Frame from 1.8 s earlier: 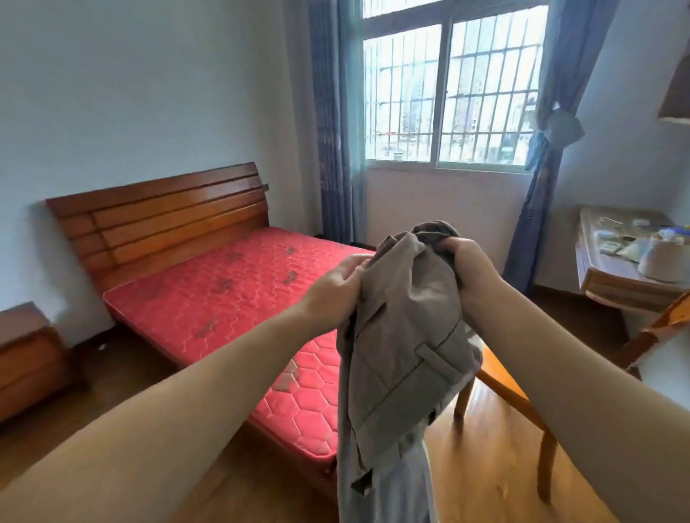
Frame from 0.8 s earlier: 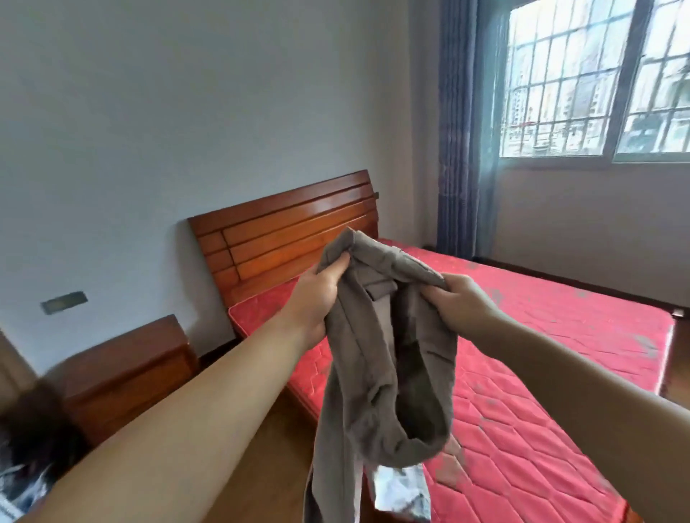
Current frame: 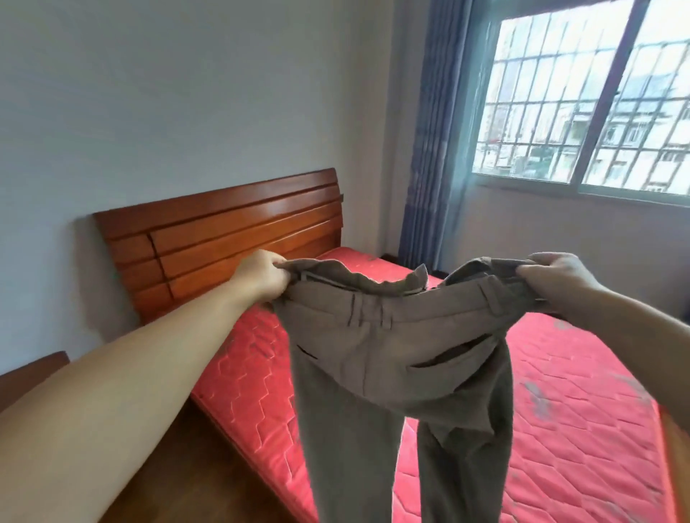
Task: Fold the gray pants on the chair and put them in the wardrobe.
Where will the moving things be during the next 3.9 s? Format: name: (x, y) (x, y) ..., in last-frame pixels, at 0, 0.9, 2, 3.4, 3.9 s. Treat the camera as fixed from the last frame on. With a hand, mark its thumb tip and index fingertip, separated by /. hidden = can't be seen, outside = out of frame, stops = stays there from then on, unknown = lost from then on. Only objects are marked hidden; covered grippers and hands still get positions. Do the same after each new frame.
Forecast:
gray pants: (399, 367) (417, 233) (383, 387) (382, 411) (379, 422)
left hand: (286, 272)/(294, 282) (361, 171)/(373, 157) (339, 355)/(344, 358) (305, 423)/(317, 426) (295, 450)/(304, 451)
right hand: (519, 275)/(506, 274) (489, 160)/(482, 163) (421, 425)/(423, 429) (391, 506)/(394, 481) outside/(384, 506)

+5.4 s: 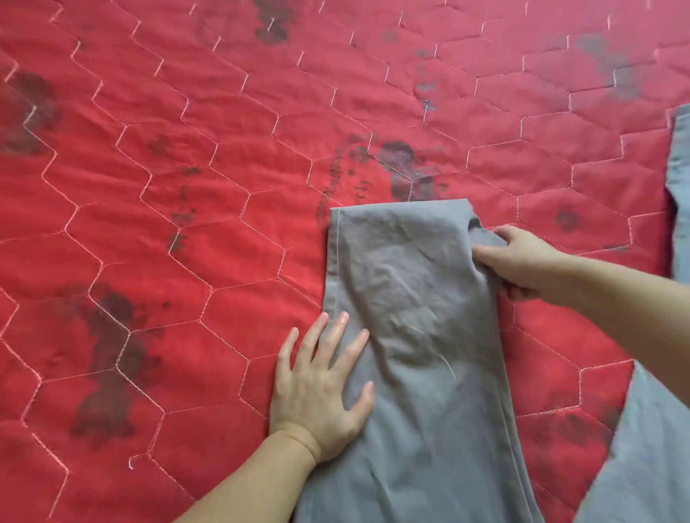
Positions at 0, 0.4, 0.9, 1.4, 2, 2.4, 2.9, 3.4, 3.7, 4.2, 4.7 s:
gray pants: (420, 404) (427, 375) (430, 363) (425, 346) (488, 492) (527, 485) (513, 481) (502, 500) (488, 490) (474, 485) (474, 485)
left hand: (369, 387)/(363, 336) (368, 389)/(362, 337) (369, 395)/(366, 338) (367, 395)/(366, 336) (354, 408)/(346, 407) outside outside outside outside outside outside/(670, 448)
right hand: (466, 252)/(478, 256) (487, 41)/(458, 19) (429, 185)/(449, 118) (408, 63)/(414, 79) (425, 506)/(408, 511) outside outside outside outside outside outside

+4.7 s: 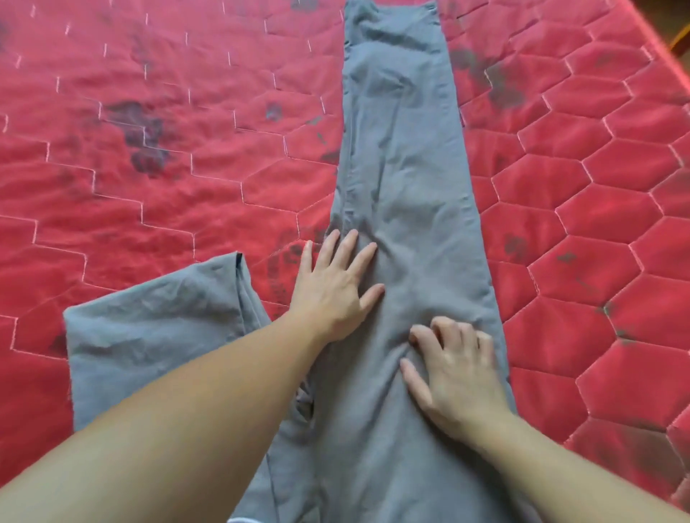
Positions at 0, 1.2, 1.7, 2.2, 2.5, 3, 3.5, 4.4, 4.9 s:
gray pants: (361, 361) (402, 246) (375, 311) (321, 366) (317, 397) (320, 411) (322, 427) (314, 503) (322, 509)
left hand: (380, 283)/(371, 240) (368, 170)/(362, 150) (350, 206)/(353, 189) (341, 251)/(349, 287) (376, 358)/(376, 371) (373, 439)/(372, 416) (375, 485)/(373, 467) outside (361, 469)/(349, 418)
right hand: (404, 363)/(416, 338) (421, 33)/(419, 34) (404, 206)/(417, 210) (445, 367)/(432, 357) (465, 426)/(431, 411) (460, 437)/(478, 417) (463, 470)/(464, 475) outside (489, 457)/(526, 454)

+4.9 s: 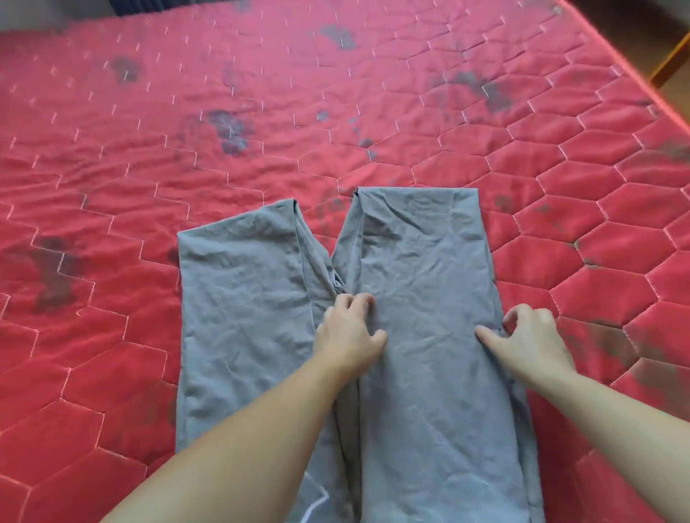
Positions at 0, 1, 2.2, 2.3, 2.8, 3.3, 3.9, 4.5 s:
gray pants: (350, 356) (372, 334) (352, 361) (352, 361) (332, 336) (347, 384) (361, 402) (353, 388)
left hand: (379, 326)/(372, 300) (373, 209)/(385, 204) (328, 272)/(336, 259) (277, 257)/(283, 235) (218, 239)/(215, 228) (181, 329)/(199, 316) (277, 404)/(263, 376) outside/(329, 447)
right hand: (473, 328)/(502, 327) (449, 215)/(456, 207) (374, 258)/(386, 255) (330, 244)/(346, 242) (276, 200)/(282, 201) (311, 297)/(310, 290) (312, 371)/(324, 352) outside/(397, 466)

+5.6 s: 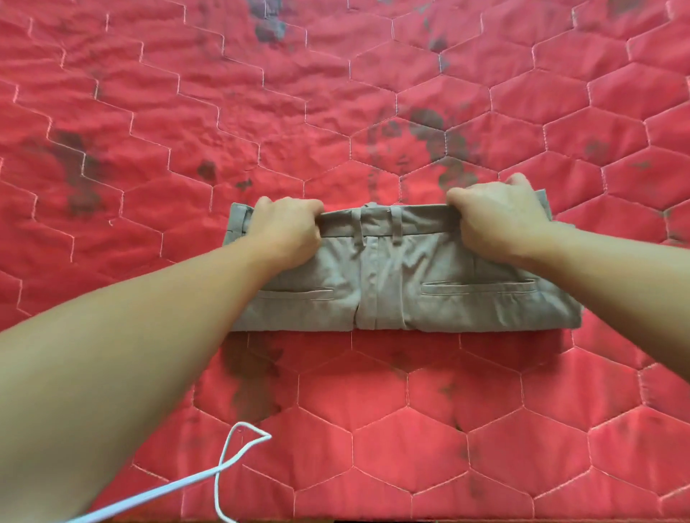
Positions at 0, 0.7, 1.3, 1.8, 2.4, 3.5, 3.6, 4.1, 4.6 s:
gray pants: (394, 270) (388, 268) (391, 272) (463, 257) (482, 265) (462, 274) (460, 273) hidden hidden
left hand: (307, 219)/(314, 225) (294, 241)/(285, 211) (247, 283)/(243, 281) (449, 209)/(420, 179) (584, 282)/(589, 235) (430, 234)/(391, 264) (426, 233)/(397, 262) unknown
right hand: (474, 215)/(460, 214) (423, 239)/(414, 207) (363, 287)/(354, 246) (424, 214)/(387, 225) (549, 245)/(533, 254) (552, 233)/(542, 275) (549, 233)/(538, 272) unknown

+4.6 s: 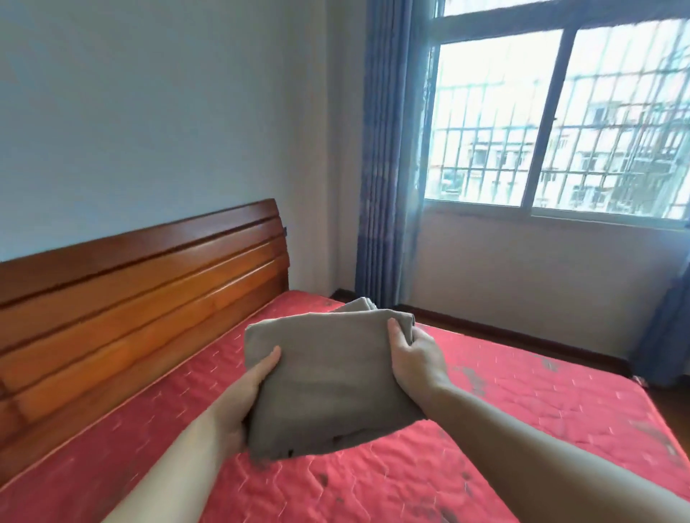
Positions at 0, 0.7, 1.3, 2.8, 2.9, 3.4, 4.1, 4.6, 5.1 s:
right hand: (393, 320)/(384, 337) outside unknown

